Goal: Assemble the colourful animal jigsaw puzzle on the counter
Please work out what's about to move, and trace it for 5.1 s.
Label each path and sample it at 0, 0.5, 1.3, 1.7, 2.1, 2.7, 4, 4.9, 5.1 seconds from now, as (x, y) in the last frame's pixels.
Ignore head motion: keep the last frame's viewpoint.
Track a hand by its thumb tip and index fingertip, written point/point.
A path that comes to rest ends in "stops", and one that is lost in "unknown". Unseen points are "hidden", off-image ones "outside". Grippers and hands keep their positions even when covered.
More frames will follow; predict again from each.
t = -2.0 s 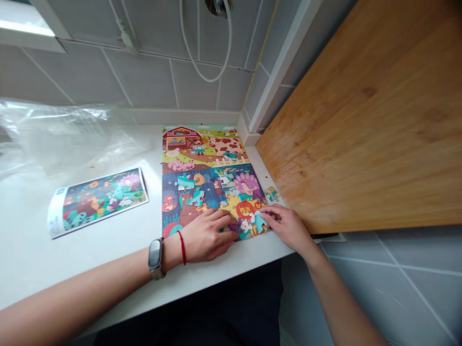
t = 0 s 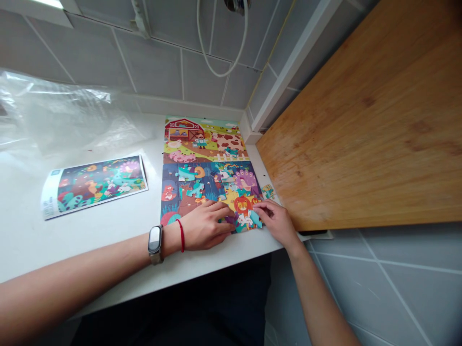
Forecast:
light teal jigsaw piece: (256, 219) (255, 216) (254, 216) (254, 217) (256, 219) (235, 204) stops
left hand: (229, 232)/(234, 228) (230, 232)/(234, 227) (228, 227)/(232, 227) (226, 214)/(230, 218) (211, 189)/(221, 190) (211, 189)/(222, 191) (221, 219)/(234, 218) (169, 206)/(182, 203) (169, 206)/(179, 202)
right hand: (255, 207)/(252, 209) (255, 207)/(253, 208) (255, 208)/(253, 208) (256, 208)/(254, 209) (257, 207)/(254, 208) (231, 194)/(229, 198) (245, 210)/(239, 209) (253, 211)/(248, 222) (253, 211)/(249, 222)

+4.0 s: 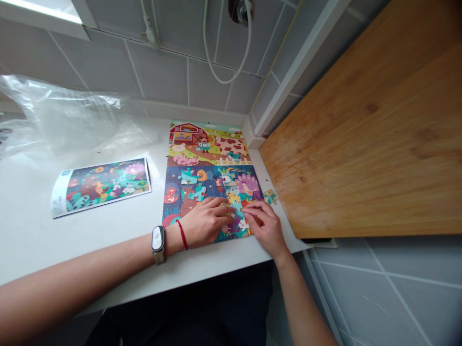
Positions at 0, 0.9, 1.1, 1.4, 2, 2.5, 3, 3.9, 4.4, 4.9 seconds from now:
left hand: (222, 223)/(235, 222) (171, 208)/(184, 205) (171, 207)/(181, 204) (179, 210)/(186, 203) (185, 214)/(187, 205) (182, 214)/(187, 205) (180, 214)/(187, 206) (186, 199)/(191, 185) (210, 164)/(217, 159) (233, 158)/(240, 149)
right hand: (246, 215)/(240, 213) (254, 216)/(249, 227) (254, 216)/(250, 227) (255, 217)/(251, 227) (263, 216)/(256, 224) (268, 215)/(258, 221) (270, 215)/(259, 223) (265, 213)/(257, 224) (260, 210)/(254, 220) (267, 208)/(258, 219)

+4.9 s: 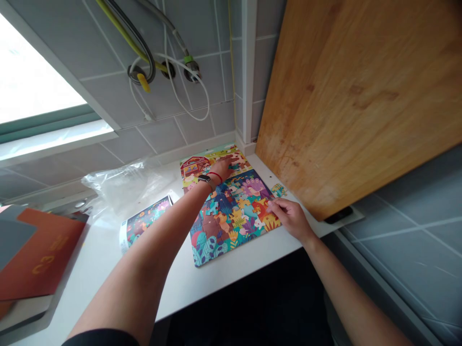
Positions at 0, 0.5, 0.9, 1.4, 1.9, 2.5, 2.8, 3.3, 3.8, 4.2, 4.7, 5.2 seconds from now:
dark teal leafy jigsaw piece: (234, 165) (232, 187) (230, 211) (232, 214) stops
right hand: (269, 202)/(268, 214) (270, 202)/(268, 214) (258, 217)/(254, 212) (249, 222)/(244, 219) (249, 222)/(243, 218) (249, 222)/(241, 218) (249, 223)/(240, 215) (249, 223)/(239, 217) (250, 220)/(240, 214) (252, 217)/(245, 216) (266, 201)/(261, 205) (267, 200)/(263, 205)

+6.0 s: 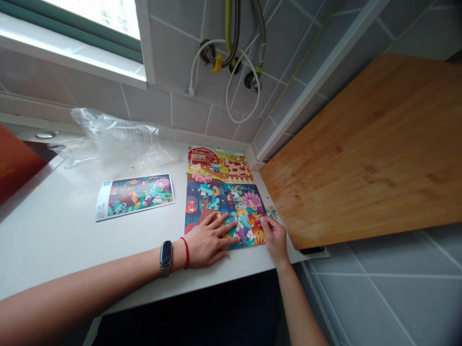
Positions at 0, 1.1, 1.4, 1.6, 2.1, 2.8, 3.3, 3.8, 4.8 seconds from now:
right hand: (262, 218)/(257, 223) (256, 220)/(253, 223) (256, 220)/(253, 223) (256, 219)/(253, 224) (250, 225)/(248, 217) (253, 224)/(251, 213) (250, 224)/(248, 218) (251, 224)/(252, 215) (261, 225)/(250, 224)

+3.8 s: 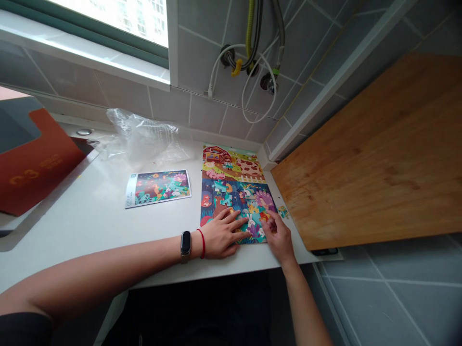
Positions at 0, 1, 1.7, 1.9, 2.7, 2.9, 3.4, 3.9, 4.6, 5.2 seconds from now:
teal jigsaw piece with orange marks: (227, 200) (227, 200) (227, 200) (226, 203) (240, 209) (243, 210) (247, 206) (247, 205) (247, 204) hidden
left hand: (238, 248)/(251, 235) (240, 245)/(248, 235) (241, 234)/(246, 234) (232, 213)/(236, 211) (251, 215)/(252, 205) (254, 215)/(253, 208) (253, 211)/(254, 207) (253, 212)/(255, 207) (252, 211)/(255, 207) (252, 234)/(266, 214)
right hand: (262, 221)/(264, 212) (273, 222)/(261, 220) (267, 221)/(260, 221) (266, 221)/(261, 221) (269, 219)/(263, 224) (270, 219)/(263, 224) (267, 219)/(262, 221) (265, 219)/(260, 212) (277, 215)/(270, 212) (285, 217)/(276, 218)

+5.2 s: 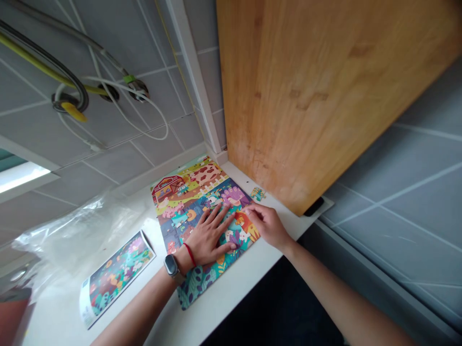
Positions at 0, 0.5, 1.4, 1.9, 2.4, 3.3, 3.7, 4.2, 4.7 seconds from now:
green and yellow patterned jigsaw piece: (258, 194) (258, 194) (258, 194) (258, 194) (258, 194) (257, 194) (262, 195) (270, 219) (272, 213)
teal and white jigsaw piece: (180, 219) (180, 219) (176, 223) (179, 230) (174, 234) (174, 235) (176, 238) (179, 242) (182, 235)
left hand: (235, 246)/(237, 214) (235, 243)/(238, 215) (179, 227)/(176, 215) (178, 235)/(177, 226) (178, 235)/(179, 229) (177, 237)/(180, 233) (179, 237)/(182, 235) (182, 244)/(185, 237) (188, 242)/(188, 232)
right hand: (248, 210)/(243, 215) (241, 225)/(242, 233) (240, 225)/(237, 230) (260, 212)/(254, 213) (275, 204)/(268, 194) (264, 195)/(252, 194) (265, 195)/(256, 193) (266, 218)/(265, 209) (263, 220)/(262, 215)

